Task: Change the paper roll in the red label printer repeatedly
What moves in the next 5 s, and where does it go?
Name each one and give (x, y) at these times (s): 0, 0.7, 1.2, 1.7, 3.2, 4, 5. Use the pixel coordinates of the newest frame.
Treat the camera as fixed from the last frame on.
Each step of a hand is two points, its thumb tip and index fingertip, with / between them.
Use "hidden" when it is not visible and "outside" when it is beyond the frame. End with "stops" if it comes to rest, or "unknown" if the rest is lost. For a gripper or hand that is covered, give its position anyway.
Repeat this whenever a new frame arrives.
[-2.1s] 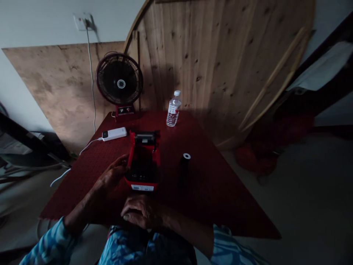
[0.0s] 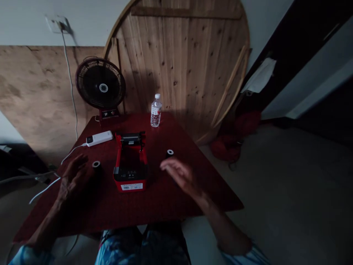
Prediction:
black paper roll with white core: (170, 155) (156, 169) (126, 183) (133, 157) hidden hidden hidden
left hand: (89, 166)/(86, 156) (117, 183)/(122, 174) (114, 189)/(122, 176) (129, 157)/(136, 155) (129, 173)/(132, 174) (124, 184)/(131, 177) (118, 167)/(117, 157)
right hand: (163, 168)/(158, 169) (158, 167)/(153, 161) (142, 180)/(138, 164) (158, 167)/(153, 163) (155, 161)/(152, 158) (149, 166)/(142, 164) (151, 164)/(144, 159)

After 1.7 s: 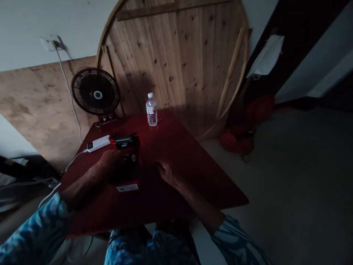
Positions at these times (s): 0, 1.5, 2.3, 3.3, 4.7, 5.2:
left hand: (125, 159)/(133, 156) (126, 174)/(129, 175) (118, 185)/(126, 178) (114, 169)/(115, 160) (113, 171)/(116, 162) (114, 171)/(117, 162)
right hand: (157, 166)/(152, 163) (152, 160)/(150, 158) (143, 166)/(136, 164) (147, 163)/(141, 160) unknown

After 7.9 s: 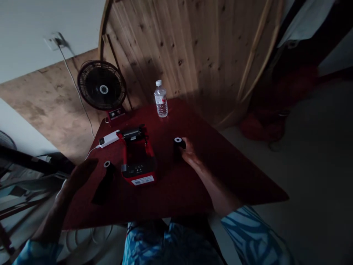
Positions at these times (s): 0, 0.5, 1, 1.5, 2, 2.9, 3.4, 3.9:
black paper roll with white core: (109, 168) (111, 166) (119, 153) hidden hidden hidden hidden hidden
left hand: (98, 164)/(98, 162) (110, 168)/(111, 165) (116, 158)/(114, 151) (134, 154)/(140, 153) (136, 156)/(138, 153) (136, 170)/(139, 167) (124, 171)/(129, 159) (119, 163)/(119, 153)
right hand: (176, 145)/(177, 140) (179, 149)/(176, 140) (191, 147)/(188, 133) (188, 142)/(186, 133) (189, 140)/(187, 132) (146, 144)/(140, 137) (155, 160)/(146, 153) (162, 158)/(157, 147)

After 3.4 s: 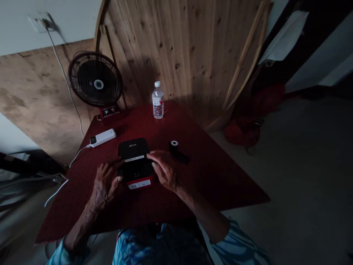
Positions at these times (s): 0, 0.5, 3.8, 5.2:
black paper roll with white core: (174, 147) (174, 147) (173, 146) (129, 167)
left hand: (120, 175)/(125, 162) (114, 165)/(114, 154) (83, 169)/(78, 158) (125, 178)/(124, 166)
right hand: (153, 163)/(144, 155) (160, 161)/(155, 150) (170, 149)/(167, 140) (154, 175)/(141, 175)

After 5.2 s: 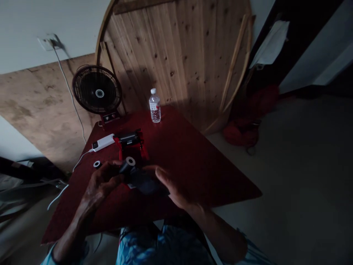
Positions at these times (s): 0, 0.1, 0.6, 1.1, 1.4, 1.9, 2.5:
left hand: (125, 176)/(124, 166) (122, 176)/(119, 168) (125, 158)/(129, 153) (131, 156)/(134, 158) (134, 175)/(132, 162) (133, 179)/(135, 172) (121, 171)/(125, 162)
right hand: (150, 172)/(139, 173) (142, 193)/(138, 187) (142, 194)/(135, 191) (161, 181)/(154, 179) (169, 161)/(162, 157) (140, 134)/(135, 133) (149, 160)/(141, 159)

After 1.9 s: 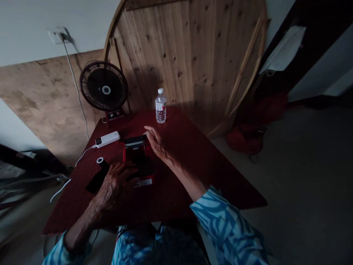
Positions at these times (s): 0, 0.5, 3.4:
left hand: (137, 178)/(138, 171) (125, 169)/(129, 160) (136, 152)/(136, 147)
right hand: (145, 133)/(140, 131) (154, 160)/(145, 158) (158, 150)/(154, 149)

